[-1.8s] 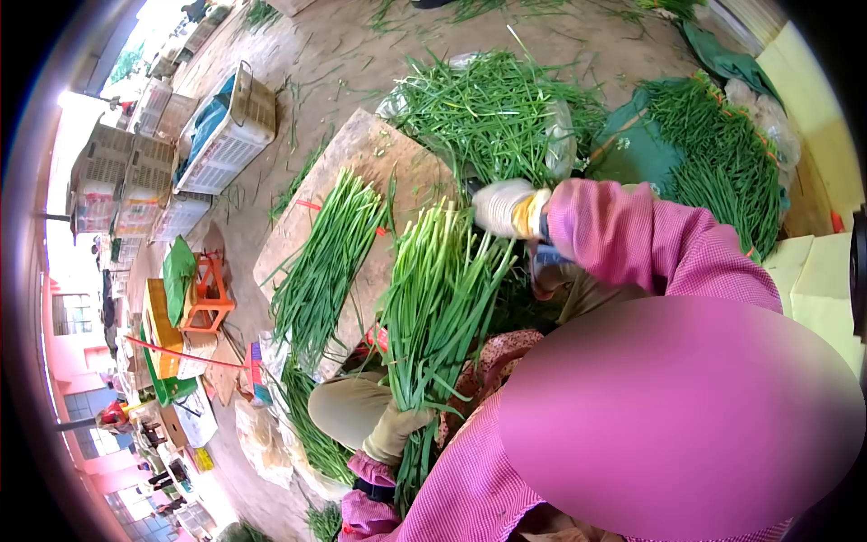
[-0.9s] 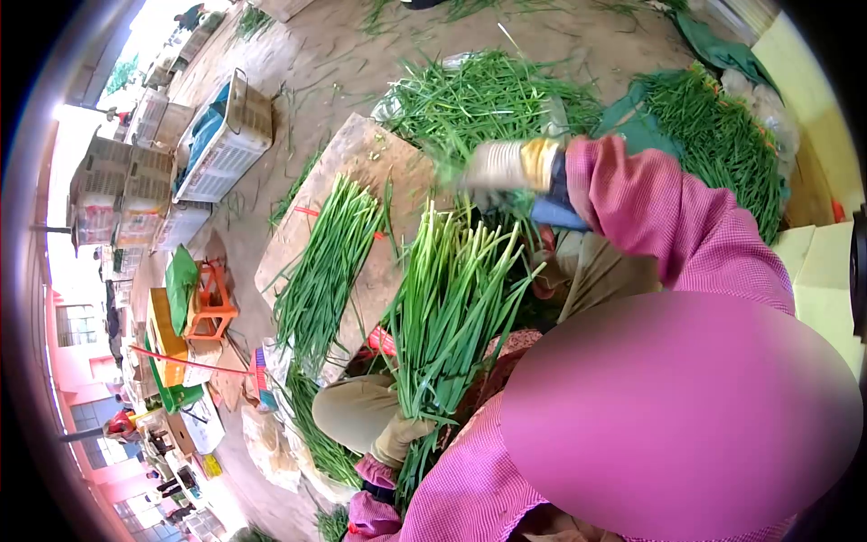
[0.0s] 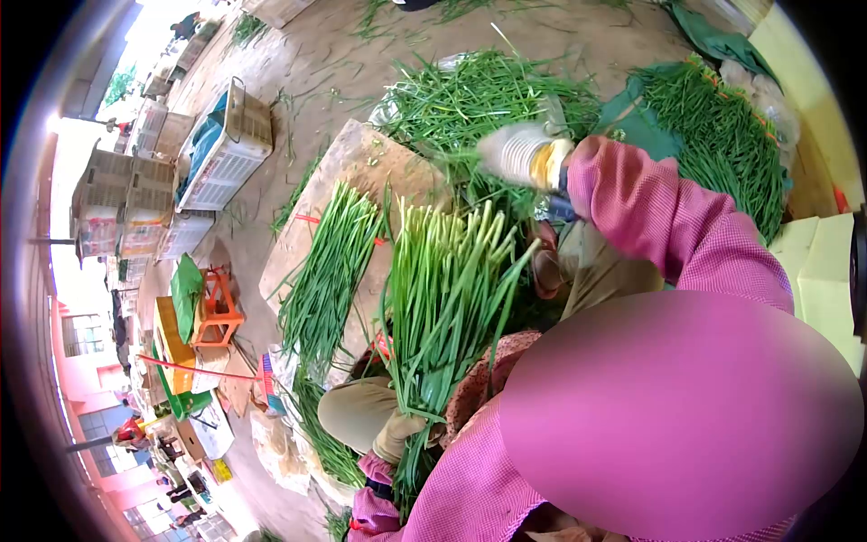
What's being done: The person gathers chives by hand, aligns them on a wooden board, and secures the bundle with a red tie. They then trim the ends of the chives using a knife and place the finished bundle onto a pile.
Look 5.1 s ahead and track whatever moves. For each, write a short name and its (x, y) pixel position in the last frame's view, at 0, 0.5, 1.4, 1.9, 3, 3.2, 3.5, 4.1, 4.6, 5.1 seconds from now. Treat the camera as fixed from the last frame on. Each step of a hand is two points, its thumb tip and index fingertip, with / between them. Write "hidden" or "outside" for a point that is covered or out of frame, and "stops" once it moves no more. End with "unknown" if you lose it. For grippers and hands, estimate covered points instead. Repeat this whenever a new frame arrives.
large bunch of green chives: (439, 318) (439, 320) (437, 324) (435, 327) (435, 333) (425, 335) (429, 338) (433, 348) (433, 350) (424, 364)
left hand: (419, 419)/(434, 397) (436, 409)/(443, 400) (437, 420)/(436, 400) (435, 429)/(433, 402) (430, 429)/(430, 406) (426, 430)/(417, 405) (431, 441)/(426, 414) (433, 442)/(429, 418) (428, 440)/(417, 411) (412, 438)/(399, 408)
right hand: (487, 164)/(494, 156) (434, 215)/(469, 230) (461, 225)/(477, 234) (452, 220)/(460, 225) (449, 263)/(444, 242) (457, 268)/(436, 232) (448, 265)/(434, 232) (438, 277)/(440, 249) (443, 273)/(444, 266) (442, 329)/(424, 300)

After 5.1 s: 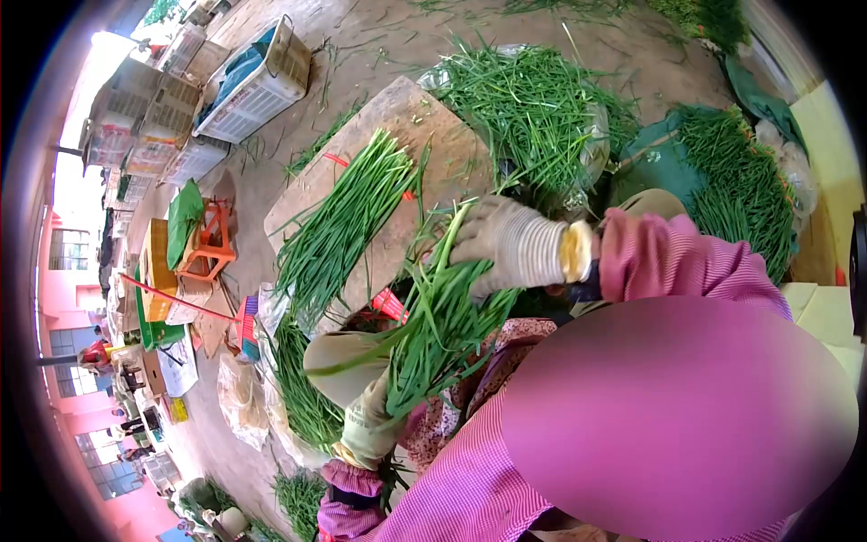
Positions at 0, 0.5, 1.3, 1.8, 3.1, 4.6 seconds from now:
large bunch of green chives: (440, 322) (416, 331) (403, 349) (406, 358) (395, 365) (358, 347)
left hand: (411, 400)/(405, 365) (366, 404)/(358, 365) (347, 411)/(354, 389) (351, 407)/(352, 388) (329, 410)/(322, 391) (277, 396)/(263, 373)
right hand: (476, 285)/(460, 254) (528, 267)/(519, 258) (443, 290)/(438, 280) (409, 307)/(418, 292) (413, 284)/(407, 283) (524, 155)/(517, 145)

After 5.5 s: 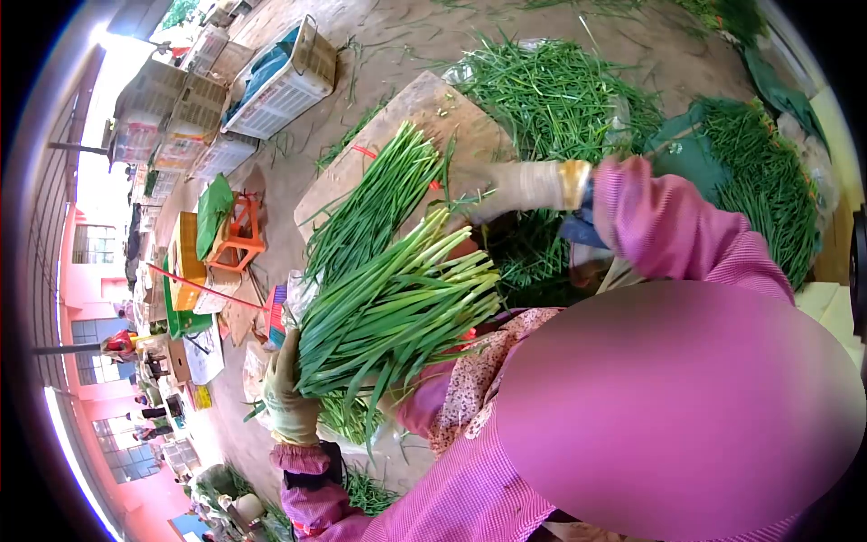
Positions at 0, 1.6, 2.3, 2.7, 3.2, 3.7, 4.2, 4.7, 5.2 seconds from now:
large bunch of green chives: (387, 312) (414, 319) (411, 312) (417, 319) (424, 315) (415, 311) stops
left hand: (321, 363)/(293, 326) (375, 389)/(367, 359) (382, 401)/(381, 382) (390, 403)/(390, 378) (391, 404)/(391, 381) (383, 409)/(388, 385) (383, 406)/(388, 383) (382, 405)/(388, 380) (384, 413)/(391, 391)
right hand: (475, 203)/(457, 178) (450, 269)/(425, 264) (560, 111)/(570, 117) (480, 268)/(467, 277) (479, 188)/(472, 186) (523, 137)/(527, 130) (460, 249)/(463, 255) (456, 267)/(472, 253) (488, 254)/(483, 244)

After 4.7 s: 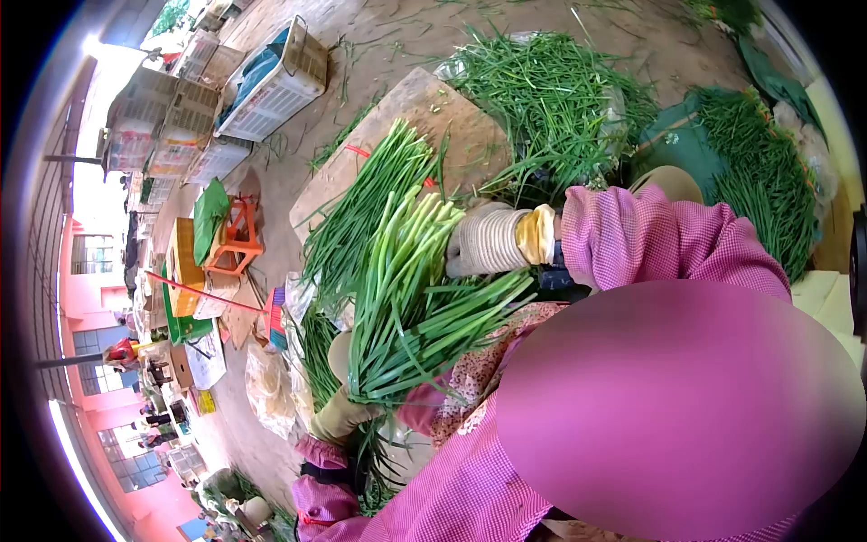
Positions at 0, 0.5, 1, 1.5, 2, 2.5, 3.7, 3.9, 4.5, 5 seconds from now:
large bunch of green chives: (409, 314) (409, 316) (410, 317) (414, 317) (419, 313) (424, 311) (427, 304) (399, 287) (385, 282) (370, 259)
left hand: (383, 406)/(388, 380) (385, 414)/(391, 392) (391, 415)/(396, 392) (390, 411)/(395, 387) (394, 409)/(399, 378) (389, 410)/(391, 371) (386, 408)/(394, 383) (372, 401)/(383, 390) (361, 390)/(373, 384) (350, 362)/(366, 361)
right hand: (452, 266)/(468, 251) (484, 251)/(479, 241) (463, 256)/(468, 247) (432, 231)/(435, 230) (437, 234)/(438, 233) (452, 240)/(450, 227) (487, 168)/(483, 157) (517, 129)/(519, 128) (503, 151)/(499, 148) (423, 364)/(421, 341)

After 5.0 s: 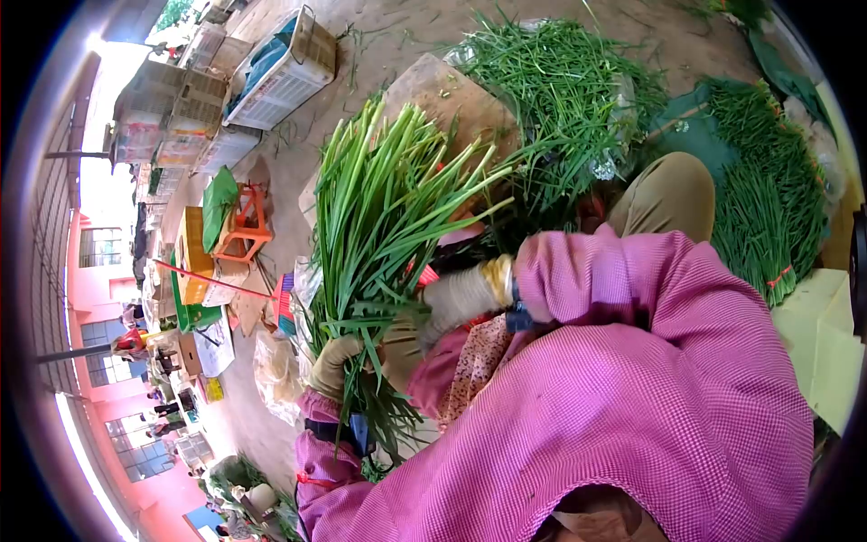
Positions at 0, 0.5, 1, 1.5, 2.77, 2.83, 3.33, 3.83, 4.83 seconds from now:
large bunch of green chives: (379, 237) (370, 264) (386, 265) (386, 256) (379, 267) (378, 267) (371, 263) (346, 259) (459, 331)
left hand: (357, 339)/(373, 340) (352, 357)/(368, 356) (365, 358)/(381, 363) (359, 367)/(378, 363) (353, 373)/(368, 361) (351, 373)/(366, 360) (350, 375)/(365, 363) (332, 375)/(342, 362) (427, 453)/(414, 411)
right hand: (431, 343)/(429, 321) (525, 149)/(532, 139) (456, 188)/(459, 177) (516, 151)/(520, 148) (500, 102)/(505, 98) (521, 57)/(535, 53) (449, 239)/(451, 238) (497, 234)/(513, 265) (453, 292)/(438, 289)

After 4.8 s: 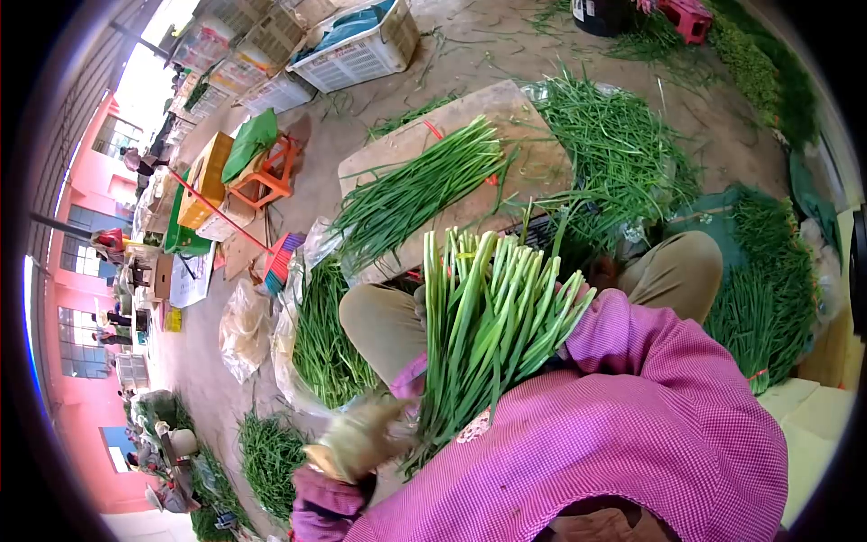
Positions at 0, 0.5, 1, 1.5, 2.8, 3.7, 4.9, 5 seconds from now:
large bunch of green chives: (481, 328) (508, 320) stops
left hand: (409, 441)/(409, 395) (472, 334)/(479, 295) (472, 321)/(488, 311) (471, 324)/(473, 314) (469, 324)/(465, 313) (461, 322)/(467, 313) stops
right hand: (489, 289)/(472, 284) (492, 297)/(474, 291) (533, 225)/(514, 229) (490, 264)/(510, 258) (522, 280)/(533, 279) (649, 73)/(656, 49) (572, 277)/(573, 269) (594, 210)/(595, 201)

